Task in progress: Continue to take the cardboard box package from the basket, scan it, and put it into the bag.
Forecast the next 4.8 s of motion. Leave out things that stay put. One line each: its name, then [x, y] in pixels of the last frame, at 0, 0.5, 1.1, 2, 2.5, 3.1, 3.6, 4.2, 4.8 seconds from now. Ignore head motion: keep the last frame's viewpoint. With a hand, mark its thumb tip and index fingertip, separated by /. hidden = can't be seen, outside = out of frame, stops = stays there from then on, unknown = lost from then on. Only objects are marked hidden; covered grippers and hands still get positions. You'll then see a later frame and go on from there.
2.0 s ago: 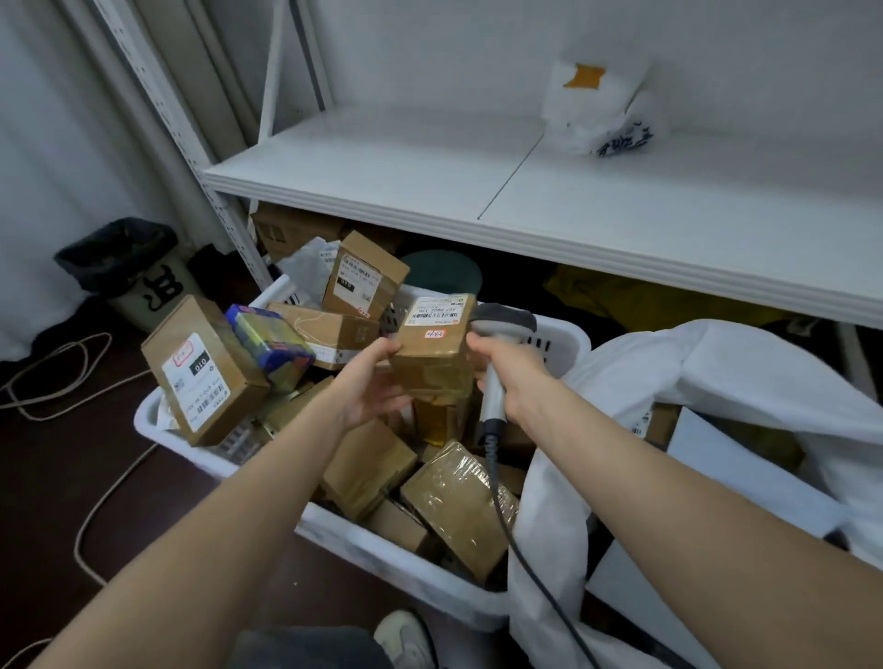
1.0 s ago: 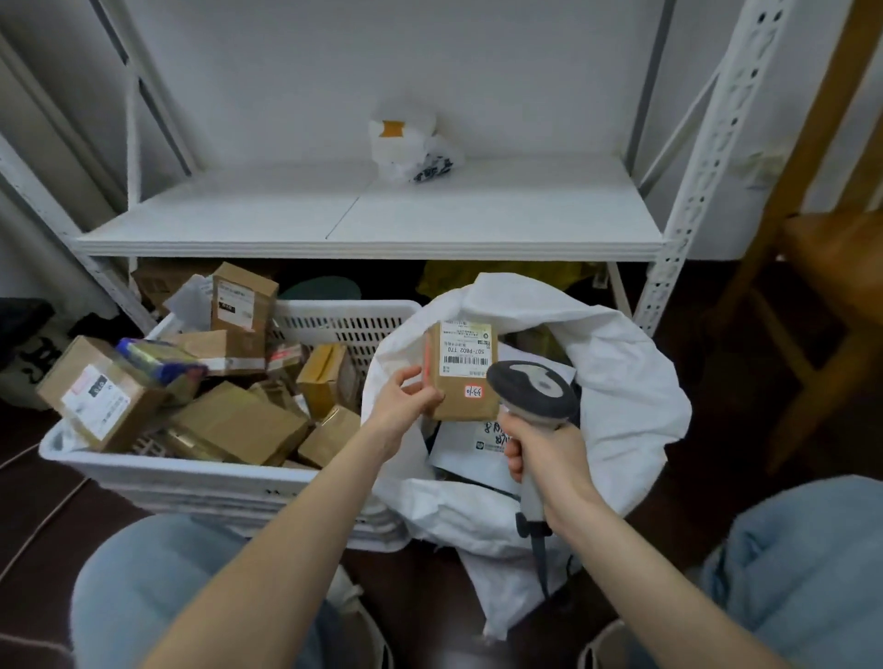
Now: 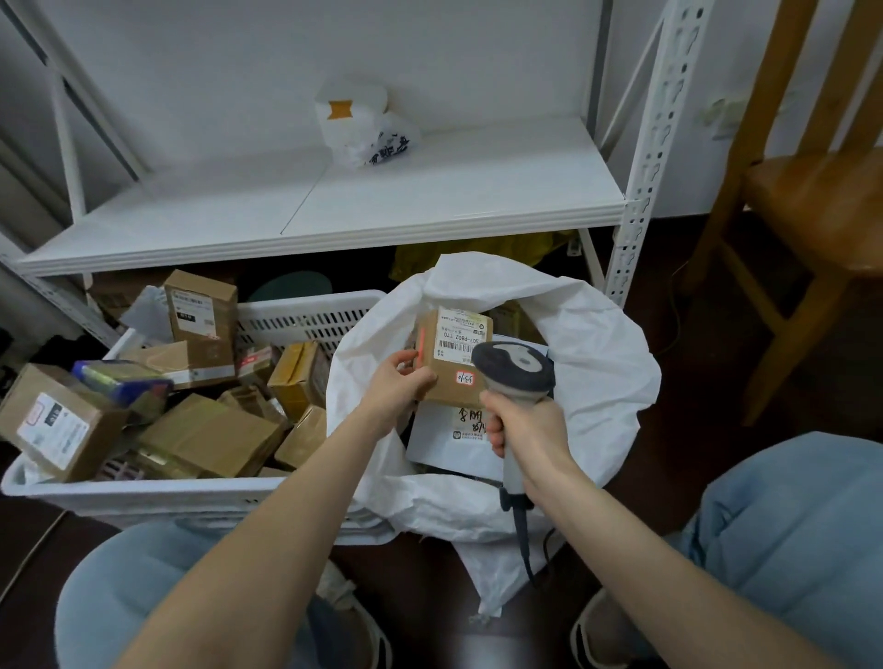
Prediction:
handheld barcode scanner: [513, 396] [555, 315] [494, 305] [266, 373] [275, 363] [345, 315] [466, 340] [514, 386] [521, 417]
small cardboard box with white label and red sticker: [454, 356] [505, 333] [492, 339] stops
long glossy taped cardboard box with 010 label: [210, 437] [210, 437] [210, 437] [221, 434] [219, 431] [217, 310] [350, 329] [453, 386] [463, 399]
left hand: [432, 376]/[420, 357] [503, 345]/[506, 320] [441, 321]/[442, 314] [203, 422]/[153, 425] [188, 419]/[153, 417] [225, 365]/[226, 321] [308, 329]/[314, 342] [426, 399]/[414, 389] [433, 411]/[418, 397]
right hand: [480, 396]/[484, 408] [530, 315]/[531, 325] [469, 307]/[471, 315] [234, 379]/[254, 380] [251, 369]/[255, 374] [300, 294]/[326, 309] [419, 351]/[439, 346] [483, 391]/[486, 400] [490, 425]/[492, 436]

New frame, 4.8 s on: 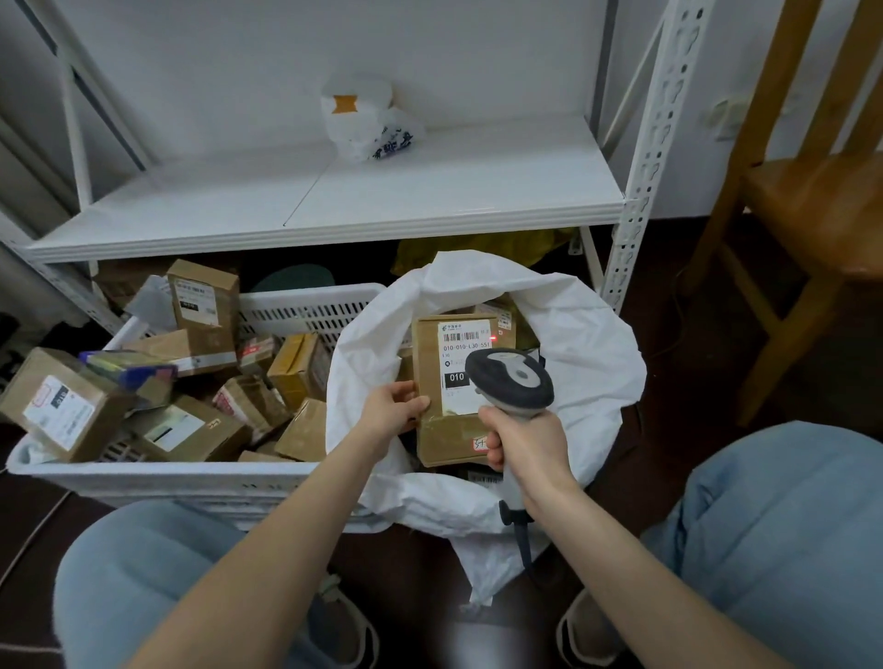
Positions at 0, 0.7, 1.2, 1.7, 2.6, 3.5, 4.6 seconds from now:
handheld barcode scanner: [510, 407] [525, 334] [437, 318] [204, 337] [188, 346] [435, 329] [458, 420]
long glossy taped cardboard box with 010 label: [455, 389] [488, 388] [493, 446] stops
matte cardboard box with 010 label: [62, 404] [62, 404] [62, 404] [62, 404] [149, 373] [355, 283] [382, 301]
left hand: [428, 401]/[414, 388] [469, 386]/[460, 364] [381, 347]/[386, 349] [150, 377]/[124, 380] [124, 386]/[109, 388] [332, 320]/[323, 312] [363, 336]/[346, 321]
right hand: [481, 414]/[482, 424] [501, 336]/[502, 345] [413, 321]/[417, 331] [170, 344]/[180, 352] [155, 351]/[173, 352] [404, 333]/[412, 340] [429, 430]/[435, 443]

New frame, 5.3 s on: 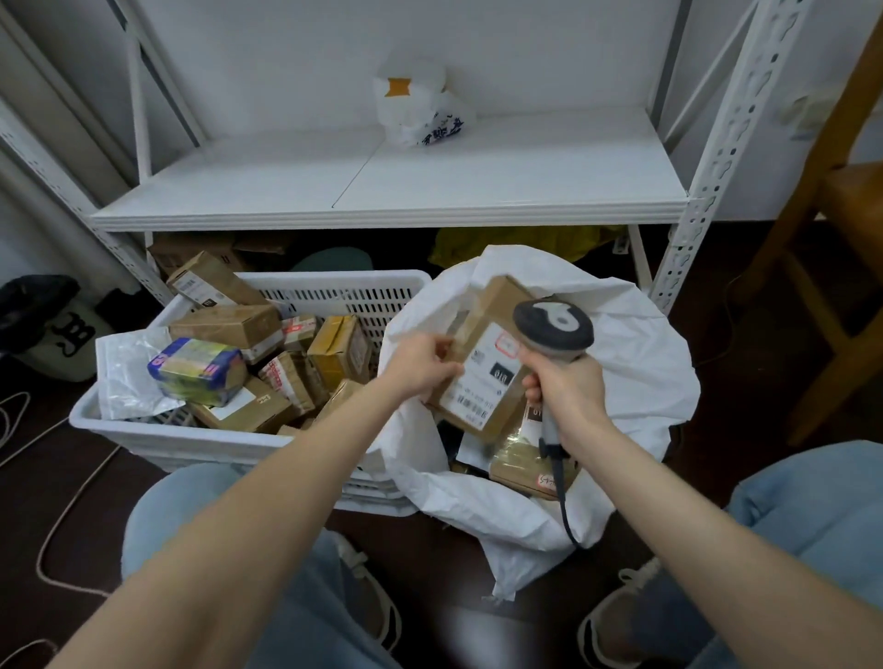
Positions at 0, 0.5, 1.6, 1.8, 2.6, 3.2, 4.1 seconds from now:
handheld barcode scanner: [552, 352] [530, 332] [279, 326] [282, 333] [401, 268] [556, 326] [557, 423]
matte cardboard box with 010 label: [486, 359] [477, 384] [469, 416] stops
blue and yellow-green printed box: [197, 370] [197, 370] [213, 380] [226, 379] [353, 275] [477, 315] [487, 381]
left hand: [461, 368]/[455, 346] [450, 405]/[474, 354] [176, 351]/[171, 382] [191, 356]/[180, 374] [325, 316]/[284, 240] [439, 334]/[446, 316] [479, 410]/[456, 378]
right hand: [519, 351]/[521, 364] [505, 332]/[508, 343] [253, 330]/[259, 336] [258, 337]/[262, 344] [360, 250]/[369, 260] [516, 326]/[522, 317] [519, 424]/[525, 443]

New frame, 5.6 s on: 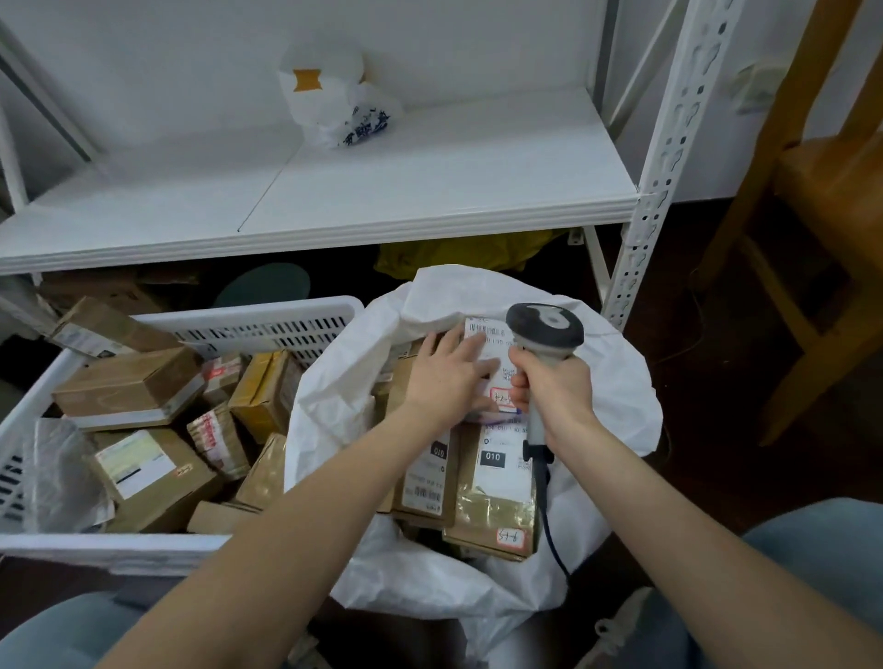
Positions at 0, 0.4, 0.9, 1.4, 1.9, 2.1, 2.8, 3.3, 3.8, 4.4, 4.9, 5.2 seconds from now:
handheld barcode scanner: [542, 355] [541, 349] [464, 350] [255, 366] [287, 355] [289, 353] [364, 341] [470, 503] [467, 545] [461, 547] [464, 532] [566, 422]
blue and yellow-green printed box: [490, 367] [469, 338] stops
cardboard box with yellow-taped side: [268, 393] [268, 393] [268, 393] [268, 393] [268, 388] [270, 387] [254, 315] [369, 375] [378, 378] [379, 381] [383, 379] [496, 407]
left hand: [499, 400]/[498, 359] [465, 359]/[455, 313] [397, 369]/[395, 347] [215, 431]/[189, 415] [281, 389]/[241, 380] [273, 388]/[242, 384] [237, 390]/[242, 358] [357, 445]/[330, 407] [367, 445]/[336, 400] [369, 444]/[337, 400] [368, 439]/[340, 395] [480, 424]/[447, 388]
right hand: [510, 352]/[513, 367] [512, 344]/[514, 355] [432, 349]/[435, 361] [224, 371]/[231, 380] [262, 357]/[267, 364] [264, 355]/[267, 362] [317, 343]/[333, 332] [428, 506]/[435, 530] [425, 554]/[430, 579] [418, 558]/[430, 581] [419, 541]/[427, 559] [524, 421]/[529, 429]

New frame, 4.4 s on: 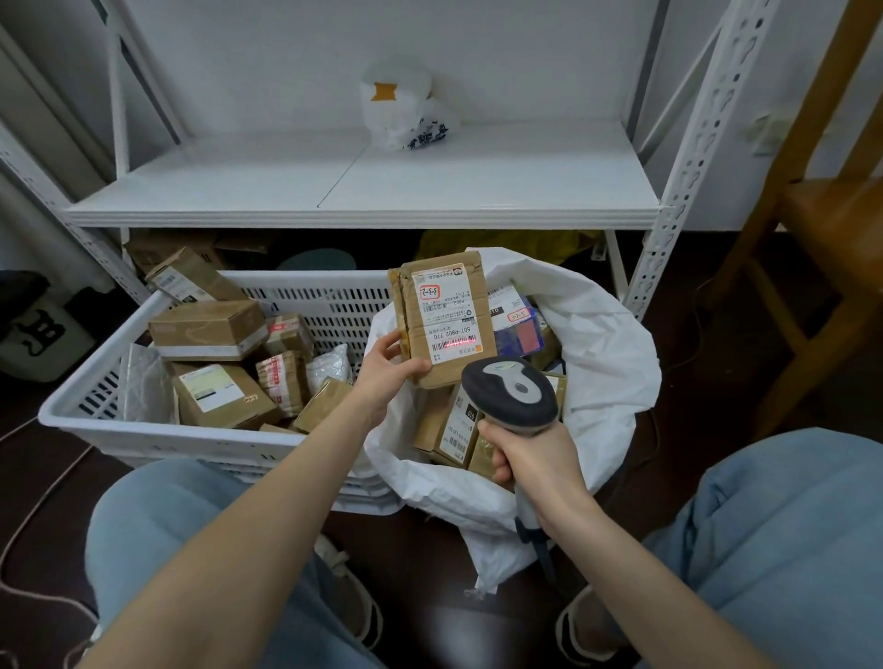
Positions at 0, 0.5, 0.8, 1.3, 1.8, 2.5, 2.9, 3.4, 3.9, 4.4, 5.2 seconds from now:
handheld barcode scanner: [512, 418] [513, 410] [592, 353] [629, 339] [564, 307] [384, 313] [392, 315] [461, 253] [453, 270] [521, 225] [571, 210]
cardboard box with yellow-taped side: [443, 319] [449, 315] [540, 343] [583, 324] [583, 314] stops
tape-wrapped cardboard box with large white label: [322, 406] [322, 406] [322, 406] [322, 406] [322, 406] [347, 416] [343, 417] [341, 408] [340, 414] [381, 233] [472, 315]
left hand: [431, 365]/[405, 334] [433, 360]/[408, 329] [521, 357]/[493, 335] [552, 350]/[534, 300] [479, 326]/[478, 305] [343, 380]/[326, 384] [338, 392]/[319, 386] [353, 400]/[334, 374] [344, 403]/[320, 374] [388, 268]/[335, 217] [487, 365]/[470, 307]
right hand: [478, 424]/[487, 439] [480, 414]/[484, 427] [559, 350]/[562, 360] [600, 334]/[598, 347] [537, 303]/[538, 317] [363, 316]/[368, 325] [371, 316]/[375, 325] [434, 251]/[442, 259] [423, 274]/[440, 276] [485, 228]/[505, 226] [535, 211]/[550, 216]

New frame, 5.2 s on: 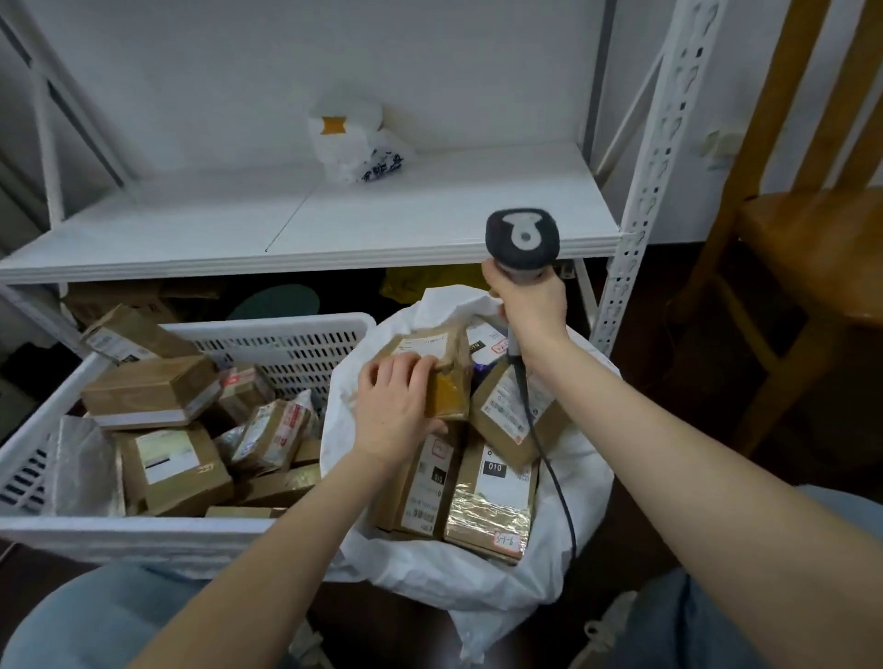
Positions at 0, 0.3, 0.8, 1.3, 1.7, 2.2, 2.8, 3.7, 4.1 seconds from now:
handheld barcode scanner: [521, 259] [512, 361] [507, 395] [525, 424] [497, 494] [499, 507] [506, 507] [581, 410] [578, 408]
tape-wrapped cardboard box with large white label: [428, 372] [426, 381] [432, 398] [432, 418] [429, 420] [435, 423] [443, 424] [478, 447] [490, 478]
left hand: [449, 426]/[426, 363] [410, 383]/[389, 363] [400, 420]/[395, 421] [403, 451]/[405, 431] [407, 456]/[393, 423] [413, 455]/[398, 422] [420, 455]/[405, 424] [451, 433]/[439, 444] [472, 458]/[454, 474]
right hand: [483, 263]/[501, 265] [474, 366]/[494, 357] [464, 405]/[485, 394] [485, 440]/[497, 421] [455, 494]/[461, 526] [457, 512]/[466, 550] [462, 512]/[470, 543] [542, 401]/[544, 421] [544, 403]/[543, 421]

